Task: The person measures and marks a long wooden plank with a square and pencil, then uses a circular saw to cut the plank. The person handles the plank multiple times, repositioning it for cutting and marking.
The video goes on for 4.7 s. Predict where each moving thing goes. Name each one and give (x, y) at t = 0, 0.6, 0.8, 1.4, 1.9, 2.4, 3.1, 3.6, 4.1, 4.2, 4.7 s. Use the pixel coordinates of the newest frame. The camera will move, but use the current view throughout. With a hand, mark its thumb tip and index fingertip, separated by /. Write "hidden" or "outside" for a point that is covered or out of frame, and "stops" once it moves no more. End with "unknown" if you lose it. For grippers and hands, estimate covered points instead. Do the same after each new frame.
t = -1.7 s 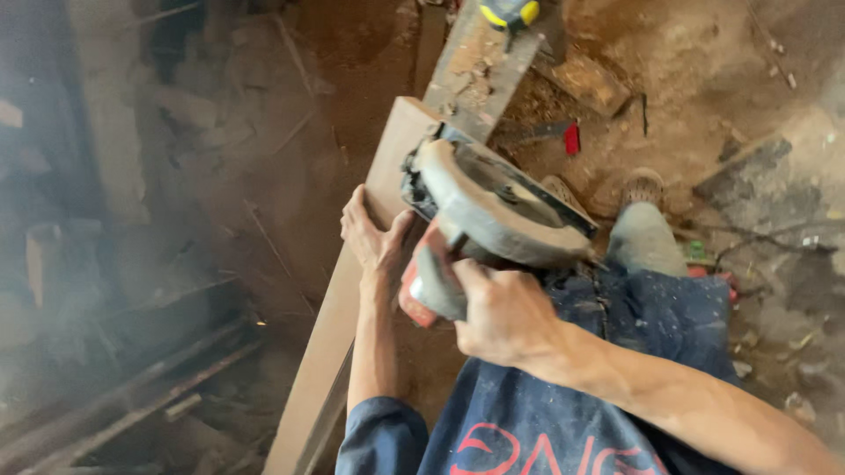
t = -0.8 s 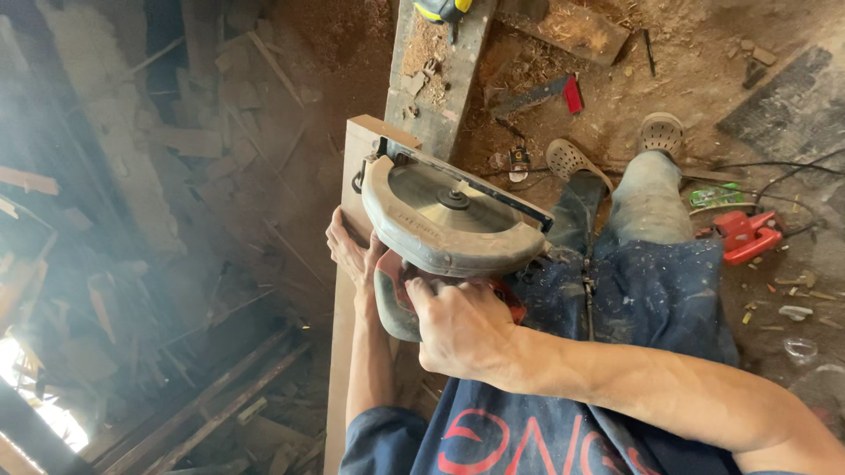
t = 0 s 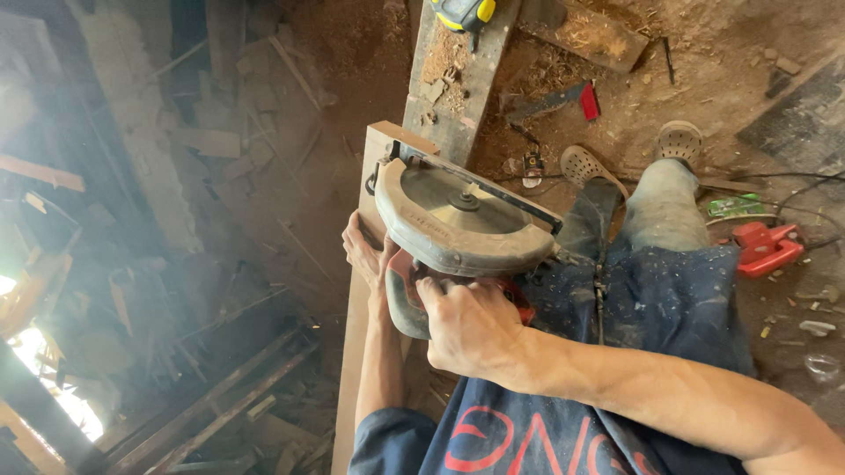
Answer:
red and grey circular saw: (459, 237) (453, 231) (450, 229) (443, 224) (437, 219) (433, 217) (425, 210) (421, 208) (411, 204) stops
left hand: (401, 231)/(359, 219) (396, 228)/(360, 219) (393, 224)/(359, 217) (386, 220)/(362, 217) (385, 218)/(363, 218) (380, 216)/(365, 218) stops
right hand: (440, 329)/(429, 283) (437, 322)/(425, 281) (435, 318)/(421, 276) (430, 316)/(414, 272) (424, 315)/(410, 268) (420, 310)/(405, 266) (415, 308)/(399, 263) (411, 305)/(396, 262) (402, 298)/(385, 255) (401, 298)/(384, 255) (405, 296)/(391, 264)

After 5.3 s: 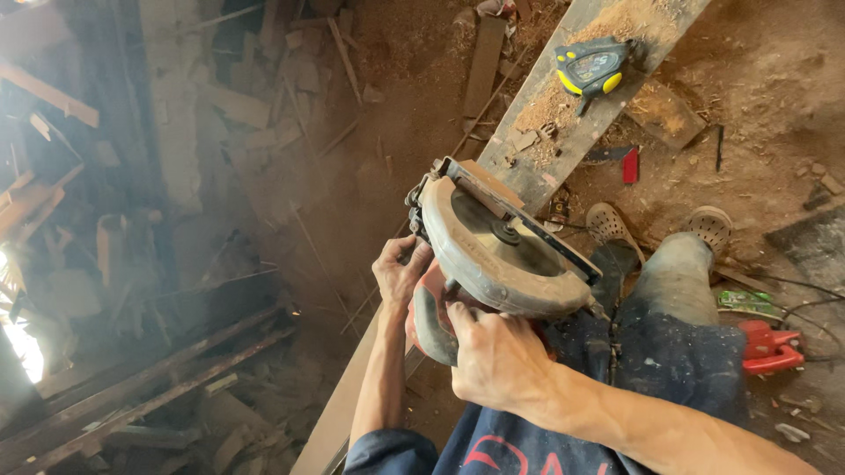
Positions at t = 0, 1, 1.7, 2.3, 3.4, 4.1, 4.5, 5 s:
red and grey circular saw: (494, 260) (474, 238) (451, 226) (489, 245) outside outside outside outside
black and yellow tape measure: (590, 67) (590, 67) (590, 67) (590, 67) (594, 56) (657, 159) (675, 150) (685, 131)
left hand: (428, 245)/(417, 237) (411, 236)/(422, 240) (387, 225)/(423, 231) (365, 244)/(391, 229) (654, 55)/(585, 37) (630, 193)/(628, 174) (646, 188)/(657, 166) (656, 159)/(658, 144)
right hand: (463, 355)/(457, 307) (434, 324)/(438, 302) (410, 309)/(412, 282) (469, 340)/(455, 297) outside outside outside outside

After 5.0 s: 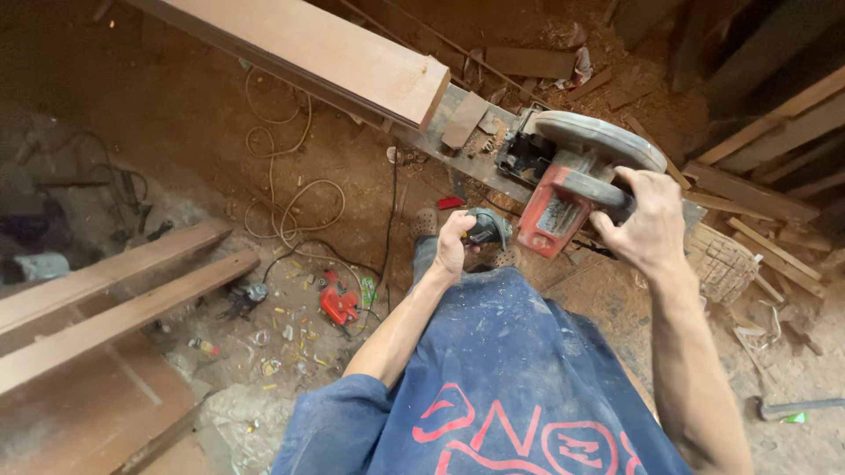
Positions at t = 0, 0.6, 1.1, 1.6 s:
red and grey circular saw: (581, 178) (563, 168) stops
black and yellow tape measure: (486, 228) (433, 197) (395, 169) (407, 170)
left hand: (468, 218)/(477, 216) (426, 181)/(431, 192) (356, 141)/(360, 128) (372, 141)/(381, 121)
right hand: (598, 215)/(615, 172) (430, 199)/(441, 187) (409, 193)/(413, 196) (427, 167)/(441, 162)

